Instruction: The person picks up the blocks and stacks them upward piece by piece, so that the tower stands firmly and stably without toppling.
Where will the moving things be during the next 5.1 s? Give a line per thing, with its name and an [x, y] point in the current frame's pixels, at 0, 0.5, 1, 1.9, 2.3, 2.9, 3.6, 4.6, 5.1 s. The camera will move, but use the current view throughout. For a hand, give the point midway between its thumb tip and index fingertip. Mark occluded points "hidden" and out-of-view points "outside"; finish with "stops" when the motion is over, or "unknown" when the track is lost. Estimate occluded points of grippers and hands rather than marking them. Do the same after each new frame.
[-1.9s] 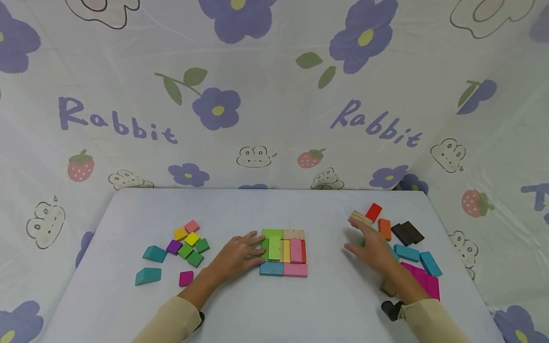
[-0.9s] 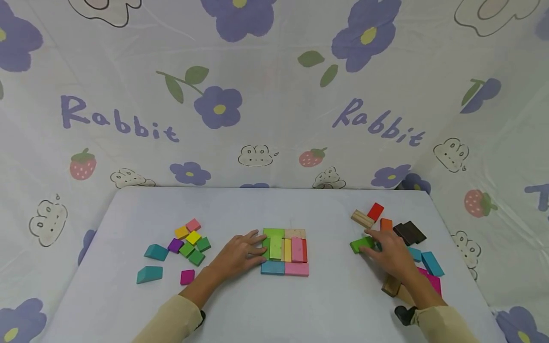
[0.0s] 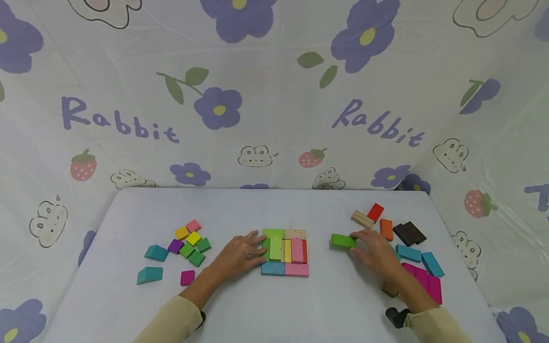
green rectangular block: [343, 241] [303, 238] [288, 239] stops
teal blue rectangular block: hidden [386, 251] [386, 251] [386, 251] [386, 251] [389, 252] [372, 249] [299, 254] [291, 254]
right hand: [347, 236] [312, 235] [297, 235] [321, 232] [364, 238] [382, 243] [368, 240] [304, 247] [295, 248]

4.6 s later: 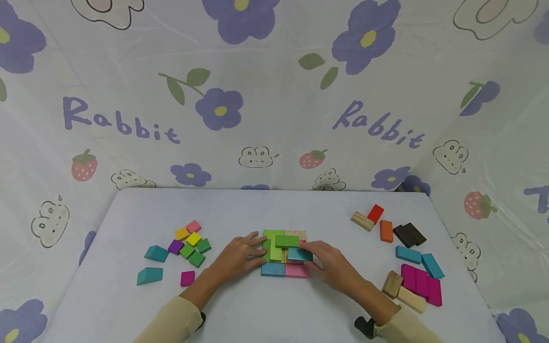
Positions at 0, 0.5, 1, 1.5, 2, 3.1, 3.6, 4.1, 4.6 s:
teal blue rectangular block: [299, 254] [291, 255] [290, 254] stops
brown wood-grain block: [392, 284] [392, 284] [392, 284] [392, 284] [392, 284] [392, 284] [392, 283] [392, 284] [381, 275]
right hand: [304, 248] [296, 248] [295, 249] [294, 248] [313, 241] [382, 263] [384, 262] [386, 266] [380, 264]

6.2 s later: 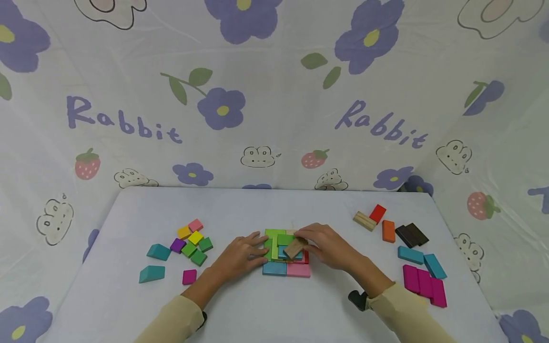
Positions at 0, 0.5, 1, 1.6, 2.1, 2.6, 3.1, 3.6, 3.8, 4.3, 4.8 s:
brown wood-grain block: [295, 248] [294, 248] [289, 246] [285, 245] stops
pale natural wood block: [412, 300] [412, 300] [412, 300] [412, 300] [412, 300] [411, 299] [410, 298] [410, 297] [407, 294] [372, 275] [341, 255]
right hand: [301, 235] [295, 238] [291, 238] [288, 237] [289, 238] [340, 250] [382, 275] [387, 279] [385, 278] [357, 258] [331, 242]

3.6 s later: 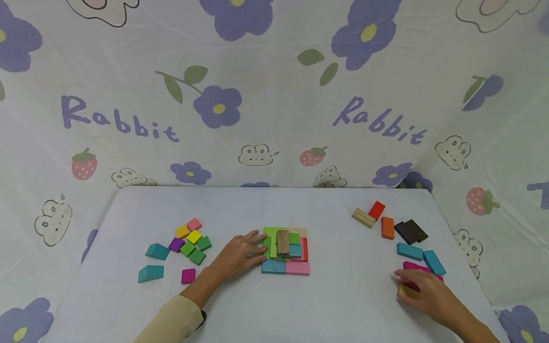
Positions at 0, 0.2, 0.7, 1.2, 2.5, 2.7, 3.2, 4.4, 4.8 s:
pale natural wood block: [408, 293] [406, 291] [370, 272] [340, 253] [301, 244] [300, 244] [297, 244] stops
right hand: [386, 276] [384, 275] [356, 255] [330, 240] [299, 226] [298, 226] [296, 225] [306, 223] [353, 228]

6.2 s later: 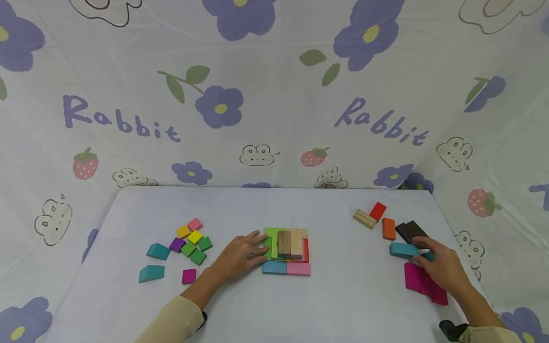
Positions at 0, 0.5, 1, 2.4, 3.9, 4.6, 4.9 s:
blue rectangular block: [403, 250] [355, 233] [307, 230] [291, 234] stops
blue rectangular block: [429, 256] [429, 256] [429, 256] [429, 256] [434, 264] [421, 253] [388, 242]
right hand: [404, 241] [361, 228] [316, 225] [307, 226] [431, 257] [418, 246] [388, 237]

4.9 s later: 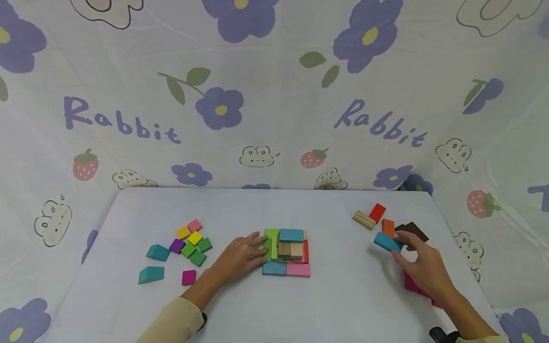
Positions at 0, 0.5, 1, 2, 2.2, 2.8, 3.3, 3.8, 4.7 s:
blue rectangular block: [388, 243] [335, 238] [306, 244] [291, 247] stops
magenta rectangular block: [410, 281] [410, 281] [410, 281] [410, 281] [410, 281] [410, 281] [413, 278] [410, 276] [396, 266]
right hand: [387, 238] [338, 233] [312, 237] [299, 242] [309, 240] [386, 250] [401, 261] [400, 258] [394, 257]

